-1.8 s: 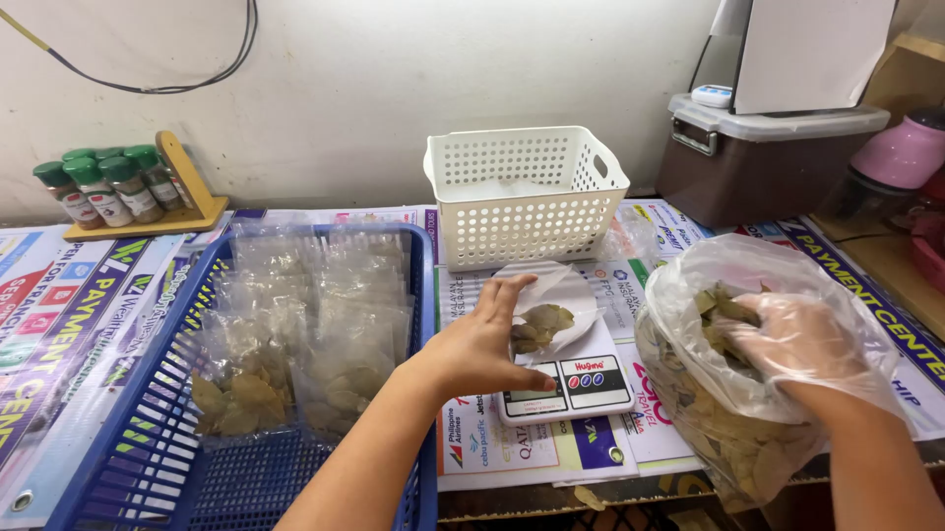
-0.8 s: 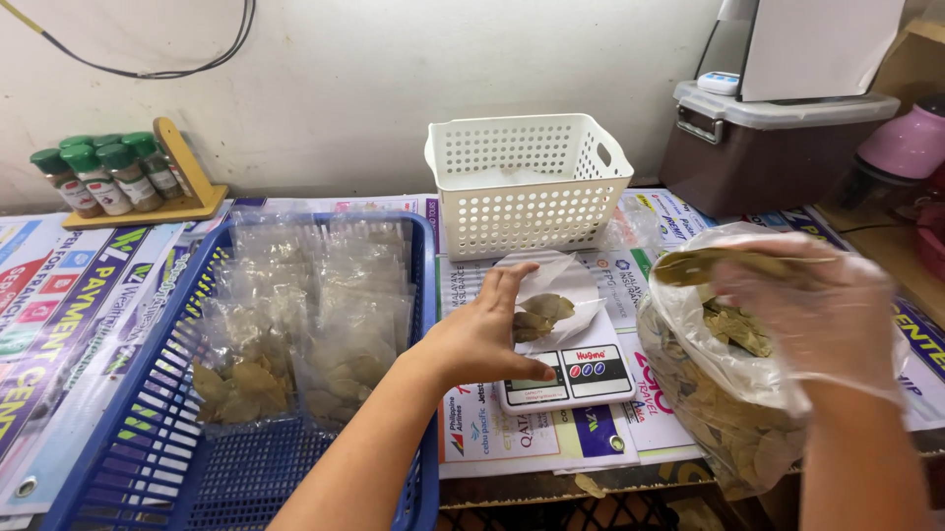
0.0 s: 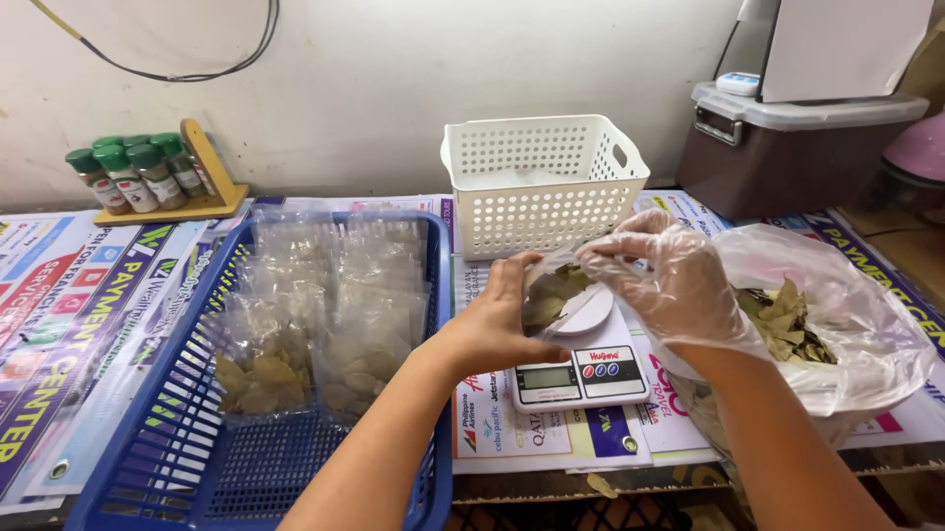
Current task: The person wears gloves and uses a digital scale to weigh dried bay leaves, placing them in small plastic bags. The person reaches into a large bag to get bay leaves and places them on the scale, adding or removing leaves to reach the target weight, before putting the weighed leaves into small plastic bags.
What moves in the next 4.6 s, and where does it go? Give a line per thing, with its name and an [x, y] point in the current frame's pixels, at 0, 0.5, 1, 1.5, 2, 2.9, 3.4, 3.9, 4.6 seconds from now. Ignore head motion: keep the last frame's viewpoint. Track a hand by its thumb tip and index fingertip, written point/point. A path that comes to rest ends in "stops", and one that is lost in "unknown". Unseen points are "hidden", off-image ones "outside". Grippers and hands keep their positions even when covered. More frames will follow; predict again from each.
long dried bay leaves: hidden hidden hidden hidden hidden hidden [788, 247] [579, 273] [574, 276]
right hand: [588, 259]/[591, 233] [587, 249]/[594, 225] [625, 276]/[615, 256] [595, 273]/[594, 265] [591, 304]/[592, 288] [740, 291]/[718, 280] [797, 251]/[798, 233] [596, 273]/[605, 235] [613, 287]/[620, 268]

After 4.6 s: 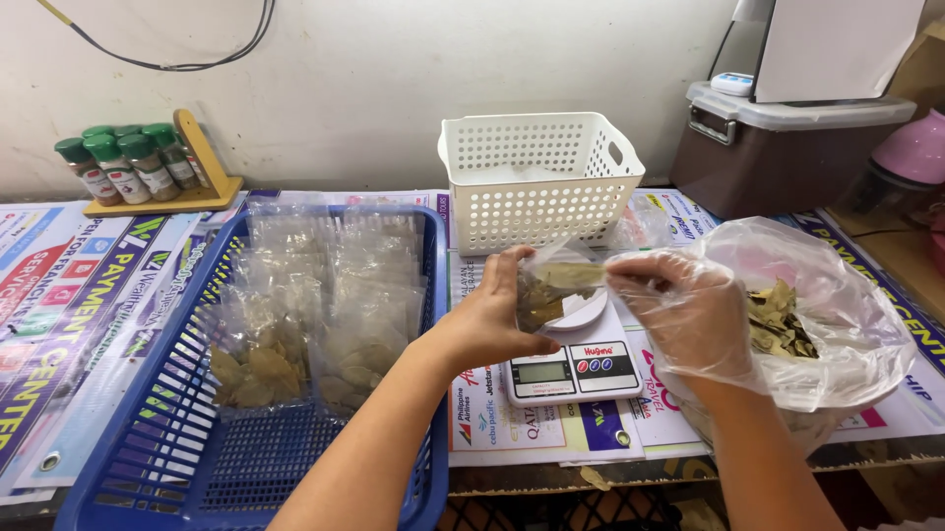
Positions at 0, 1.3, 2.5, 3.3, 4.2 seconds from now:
small clear plastic bag of bay leaves: [551, 288] [539, 274] [543, 300] [535, 315] [526, 345]
left hand: [554, 352]/[533, 253] [541, 292]/[543, 282] [529, 292]/[535, 291] [530, 272]/[539, 289] [541, 269]/[520, 306]
right hand: [607, 285]/[614, 267] [551, 274]/[551, 263] [855, 202]/[868, 181] [572, 275]/[565, 285] [572, 312]/[568, 313]

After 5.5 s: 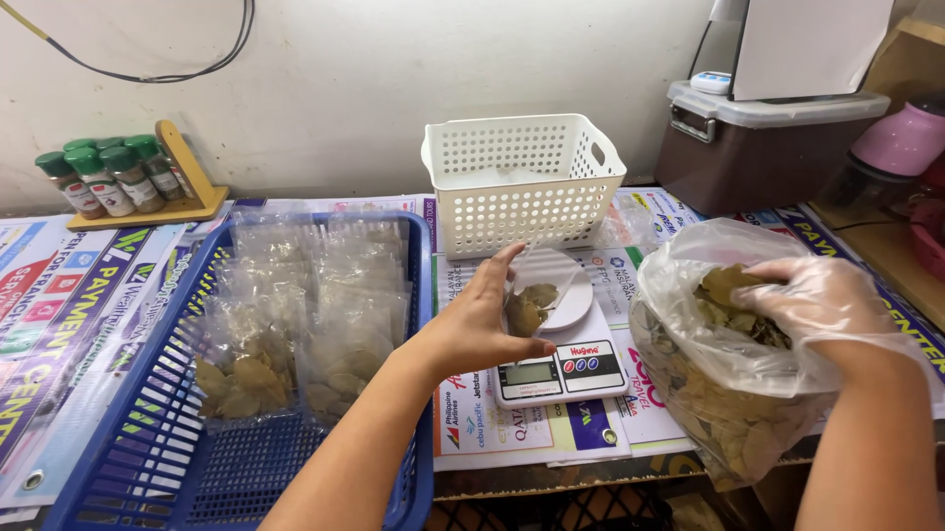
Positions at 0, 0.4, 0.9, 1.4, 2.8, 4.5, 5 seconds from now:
small clear plastic bag of bay leaves: [534, 299] [536, 300] [542, 316] [546, 317] [535, 316] [523, 248] [345, 389]
bunch of dried bay leaves: [729, 285] [767, 248] [570, 273] [547, 273] hidden hidden hidden
left hand: [550, 353]/[523, 244] [551, 355]/[524, 246] [546, 364]/[532, 254] [523, 338]/[513, 272] [526, 321]/[526, 312] [489, 223]/[502, 218] [288, 387]/[303, 378]
right hand: [742, 300]/[745, 277] [757, 269]/[789, 254] [583, 279]/[580, 279] [561, 268]/[536, 260] [534, 310]/[522, 305] [573, 262]/[539, 289] [570, 262]/[534, 284]

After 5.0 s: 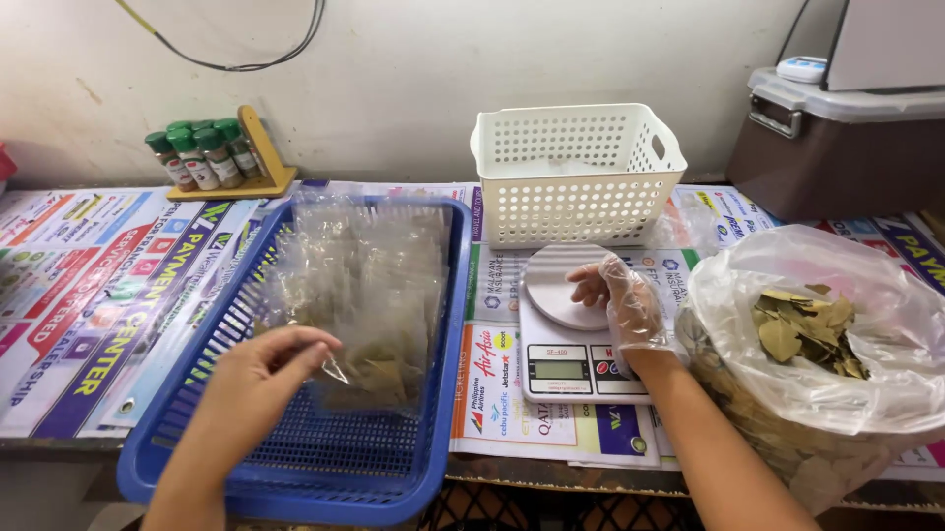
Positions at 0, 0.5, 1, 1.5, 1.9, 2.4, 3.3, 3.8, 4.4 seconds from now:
small clear plastic bag of bay leaves: [375, 361] [385, 389] stops
empty small clear plastic bag: hidden hidden hidden hidden hidden hidden [530, 130] [573, 261] [578, 371]
left hand: [322, 353]/[337, 347] [351, 418]/[352, 371] [483, 377]/[478, 295] [594, 386]/[572, 364] [573, 405]/[572, 397] [572, 405]/[571, 403] [566, 410]/[577, 395] [568, 323]/[577, 306] [573, 351]/[553, 355]
right hand: [610, 258]/[572, 278] [606, 259]/[572, 279] [603, 260]/[570, 280] [575, 273]/[568, 277] [563, 147]/[563, 150] [560, 148]/[533, 140] [543, 136]/[577, 145] [614, 227]/[618, 211] [604, 349]/[602, 345]

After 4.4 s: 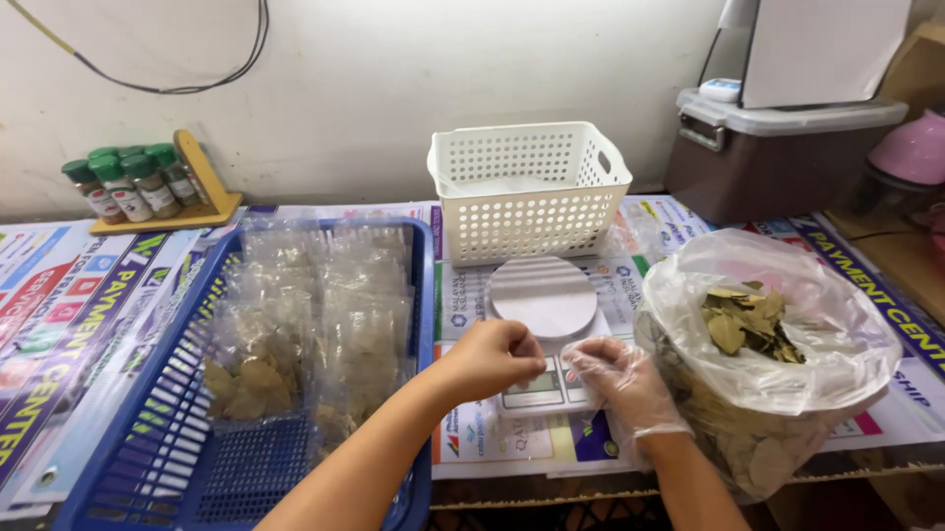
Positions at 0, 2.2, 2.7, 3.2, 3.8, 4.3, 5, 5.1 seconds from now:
empty small clear plastic bag: [549, 381] [522, 295] [524, 287] [528, 289] [528, 283] [528, 282] [524, 274] [525, 263]
right hand: [572, 357]/[570, 353] [543, 293]/[533, 293] [535, 284]/[528, 284] [536, 289]/[527, 290] [535, 278]/[528, 297] [538, 280]/[531, 300] [560, 268]/[549, 263] [565, 266]/[545, 263]

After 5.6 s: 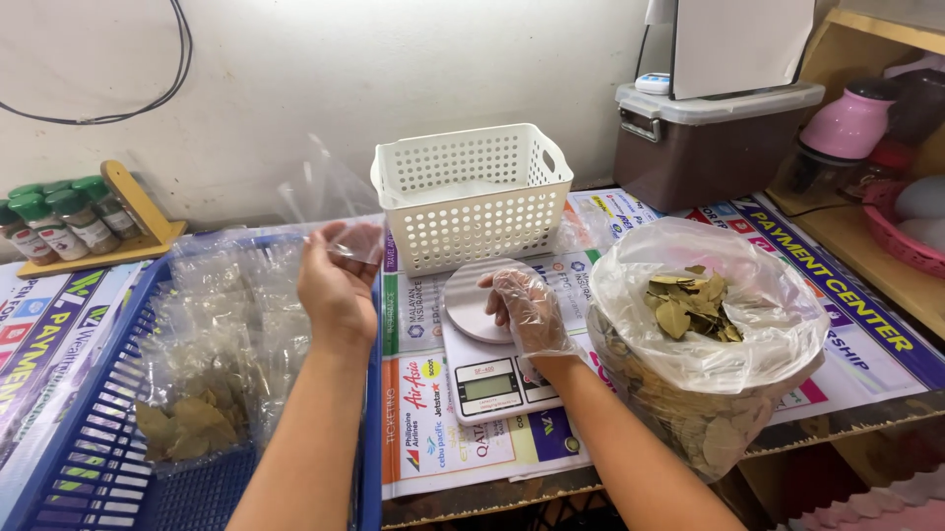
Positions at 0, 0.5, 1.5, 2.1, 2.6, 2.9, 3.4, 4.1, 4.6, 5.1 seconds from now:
empty small clear plastic bag: [331, 204] [124, 220] [475, 284] [487, 295] stops
left hand: [310, 236]/[339, 227] [153, 275]/[164, 239] [437, 264]/[444, 264] [454, 281]/[466, 281] [479, 362]/[478, 256] [477, 351]/[471, 254] [486, 354]/[473, 261] [467, 352]/[465, 266] [470, 353]/[461, 273] [473, 347]/[463, 282]
right hand: [496, 276]/[479, 282] [502, 275]/[481, 292] [501, 281]/[509, 247] [467, 302]/[472, 288] [510, 283]/[477, 278] [505, 293]/[471, 285] [523, 311]/[486, 296] [473, 302]/[466, 285] [481, 307]/[482, 297] [468, 309]/[468, 302]

